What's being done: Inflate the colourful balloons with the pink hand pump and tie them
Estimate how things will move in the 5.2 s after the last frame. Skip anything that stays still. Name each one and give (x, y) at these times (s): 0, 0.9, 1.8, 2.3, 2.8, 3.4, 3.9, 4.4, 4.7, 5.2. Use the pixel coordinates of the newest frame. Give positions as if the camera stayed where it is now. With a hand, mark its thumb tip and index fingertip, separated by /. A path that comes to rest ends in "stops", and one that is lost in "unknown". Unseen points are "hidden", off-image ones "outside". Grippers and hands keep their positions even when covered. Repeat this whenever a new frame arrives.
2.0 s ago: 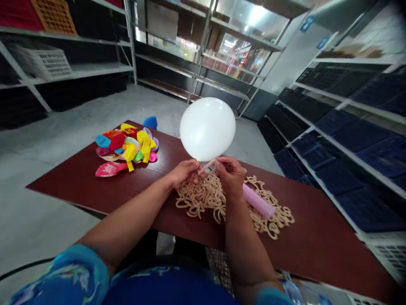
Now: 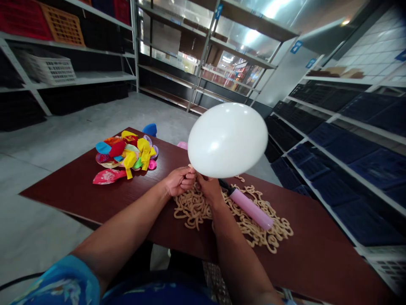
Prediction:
white balloon: (228, 140) (206, 142) (201, 137) (202, 145) (203, 142) (191, 151) (193, 150) (204, 148) (205, 144) (206, 137)
beige S-shaped hook: hidden (195, 172) (198, 174) (196, 174) (197, 174) (202, 179) (204, 177) (199, 169) (203, 158) hidden
left hand: (195, 169)/(190, 173) (193, 172)/(194, 177) (199, 174)/(199, 178) (198, 171)/(198, 176) (200, 171)/(201, 176) (204, 182)/(199, 186) (203, 181)/(199, 185) (194, 167)/(192, 175) (201, 157)/(200, 165) (190, 159)/(189, 157)
right hand: (198, 172)/(195, 175) (198, 174)/(197, 172) (201, 173)/(203, 176) (200, 172)/(201, 171) (201, 172)/(201, 174) (209, 171)/(208, 172) (213, 170)/(212, 172) (210, 170)/(202, 176) stops

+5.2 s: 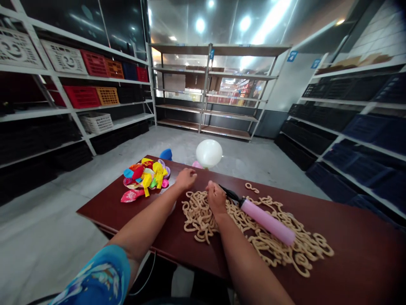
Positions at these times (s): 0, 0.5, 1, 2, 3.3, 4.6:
yellow balloon: (159, 171) (159, 174) (168, 166) (201, 182) (183, 180) (174, 178)
pink hand pump: (262, 219) (262, 219) (262, 219) (262, 219) (231, 206) (211, 193)
left hand: (196, 174)/(196, 173) (161, 167)/(155, 165) (169, 162)/(167, 163) (196, 176)/(208, 187) (184, 173)/(184, 169) (180, 168)/(184, 174)
right hand: (211, 182)/(207, 190) (210, 183)/(207, 191) (208, 183)/(205, 189) (201, 189)/(203, 187) (239, 216)/(237, 201) (217, 200)/(217, 189)

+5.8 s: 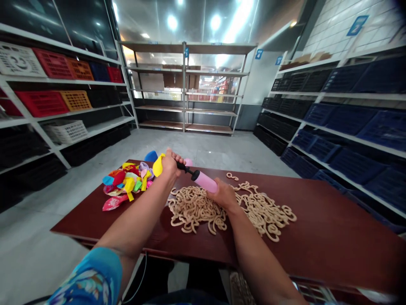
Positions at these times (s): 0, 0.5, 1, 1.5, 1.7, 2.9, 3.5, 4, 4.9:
yellow balloon: (158, 166) (143, 137) (146, 129) (151, 129) (162, 146) (150, 117) (161, 144) (128, 122) (138, 122)
left hand: (169, 146)/(172, 158) (166, 138)/(168, 150) (174, 132)/(176, 148) (177, 134)/(178, 150) (185, 147)/(187, 161) (177, 126)/(178, 140) (185, 147)/(188, 159) (163, 124)/(165, 137) (172, 130)/(173, 145)

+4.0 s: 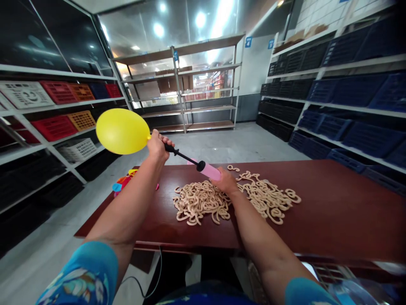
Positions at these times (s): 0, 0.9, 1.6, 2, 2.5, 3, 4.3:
yellow balloon: (123, 131) (132, 130) (159, 146) (121, 124) (159, 143) (110, 116) (158, 135)
left hand: (155, 128)/(159, 139) (163, 132)/(167, 145) (183, 144)/(187, 156) (157, 126)/(160, 138) (186, 144)/(189, 157) (154, 119)/(155, 133) (187, 144)/(188, 156)

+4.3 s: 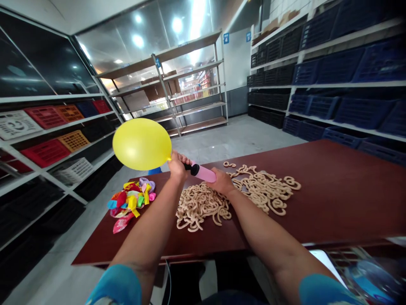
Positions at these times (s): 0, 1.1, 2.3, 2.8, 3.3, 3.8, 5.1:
yellow balloon: (142, 144) (136, 152) (85, 142) (130, 151) (57, 129) (132, 158) (91, 153)
pink hand pump: (204, 174) (202, 173) (199, 173) (202, 175) (199, 172) (201, 176) (195, 175)
left hand: (174, 148)/(177, 160) (170, 149)/(175, 161) (140, 141)/(144, 153) (167, 151)/(171, 162) (132, 133)/(137, 148) (168, 156)/(173, 168) (142, 151)/(147, 163)

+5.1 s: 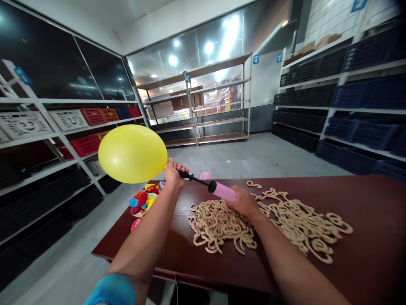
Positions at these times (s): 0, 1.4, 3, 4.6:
yellow balloon: (133, 153) (175, 169) (244, 178) (181, 172)
pink hand pump: (221, 191) (249, 204) (280, 218) (280, 218)
left hand: (173, 157)/(174, 169) (204, 167)/(207, 179) unknown
right hand: (228, 200)/(230, 193) (225, 198)/(221, 186) (219, 199)/(215, 195) (198, 195)/(197, 198)

